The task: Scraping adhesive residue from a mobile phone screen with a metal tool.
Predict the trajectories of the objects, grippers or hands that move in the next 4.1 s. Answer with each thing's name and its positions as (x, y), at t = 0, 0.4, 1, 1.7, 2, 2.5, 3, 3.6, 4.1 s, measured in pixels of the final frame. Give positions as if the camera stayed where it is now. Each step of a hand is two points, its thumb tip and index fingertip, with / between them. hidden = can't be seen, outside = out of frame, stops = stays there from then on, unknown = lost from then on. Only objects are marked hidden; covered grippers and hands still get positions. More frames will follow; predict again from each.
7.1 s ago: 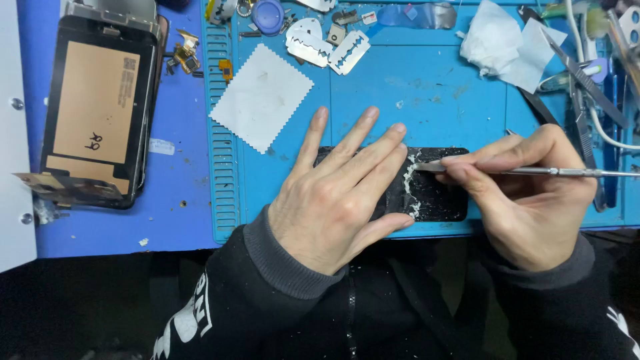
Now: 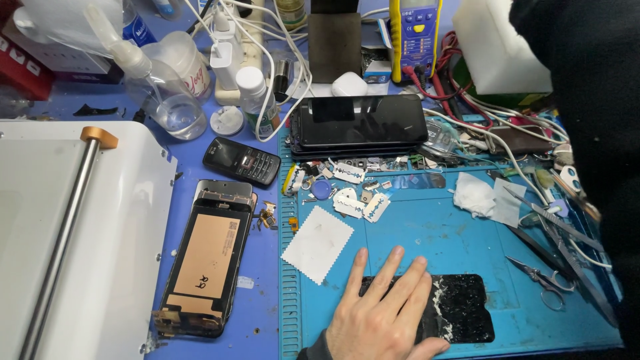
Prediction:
metal scraper tool: hidden hidden (575, 264) (524, 275) (521, 288) (518, 298) (516, 297) (518, 299) (520, 302)
black phone screen with adhesive residue: (425, 309) (425, 305) (427, 298) (418, 298) (424, 311) stops
left hand: (446, 351)/(421, 281) (446, 345)/(423, 275) (432, 326)/(422, 268) (433, 332)/(420, 273) (441, 346)/(422, 284) (442, 349)/(423, 288) stops

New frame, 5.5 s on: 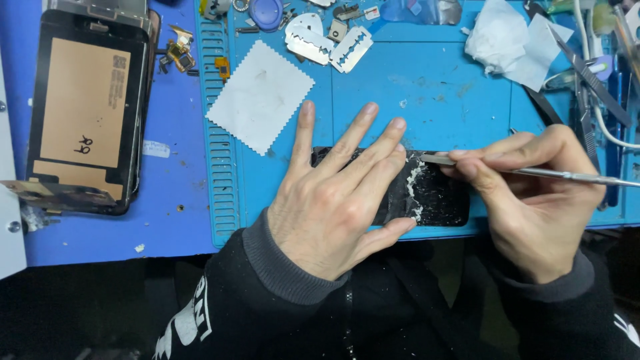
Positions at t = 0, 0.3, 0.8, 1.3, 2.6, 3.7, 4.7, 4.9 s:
metal scraper tool: (532, 171) (533, 171) (530, 169) (528, 170) (526, 167) (530, 160) (516, 161) (522, 164)
right hand: (468, 155)/(502, 162) (469, 154)/(503, 163) (466, 152)/(499, 159) (464, 153)/(498, 159) (464, 151)/(495, 155) (484, 149)/(522, 142) (461, 150)/(493, 153) (468, 148)/(502, 152)

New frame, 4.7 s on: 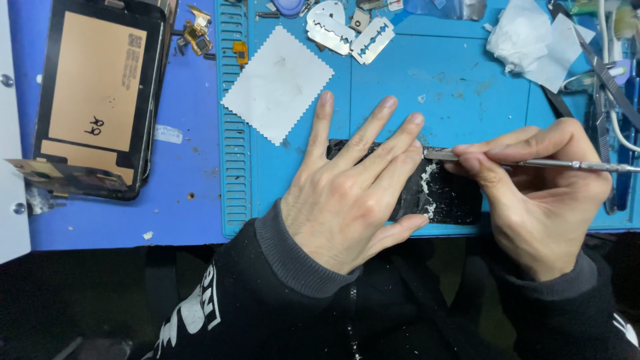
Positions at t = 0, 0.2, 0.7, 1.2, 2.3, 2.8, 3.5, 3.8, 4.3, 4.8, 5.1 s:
metal scraper tool: (534, 162) (540, 165) (543, 167) (545, 167) (541, 168) (540, 168) (540, 174) (541, 176) (543, 173) (548, 171) (551, 171)

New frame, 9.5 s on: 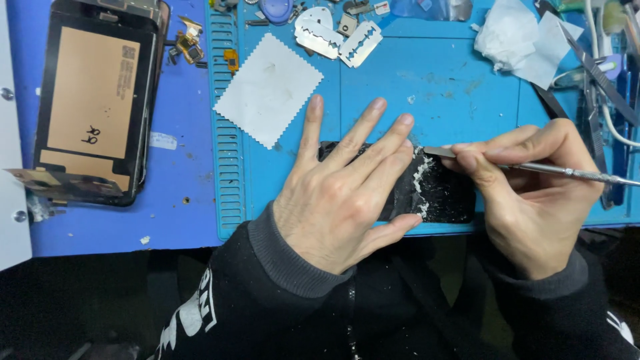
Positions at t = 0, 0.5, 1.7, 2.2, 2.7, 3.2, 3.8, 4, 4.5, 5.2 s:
left hand: (414, 226)/(406, 152) (416, 226)/(406, 152) (415, 227)/(407, 150) (415, 228)/(406, 150) (416, 229)/(406, 151) (415, 229)/(404, 151) (414, 227)/(406, 143) (411, 228)/(395, 143) (414, 230)/(390, 161) (404, 221)/(394, 159)
right hand: (473, 149)/(508, 161) (475, 147)/(511, 157) (464, 150)/(498, 157) (462, 153)/(497, 158) (463, 153)/(498, 161) (463, 155)/(499, 162) (464, 152)/(502, 161) (465, 150)/(502, 159) (465, 150)/(501, 158) (458, 149)/(496, 160)

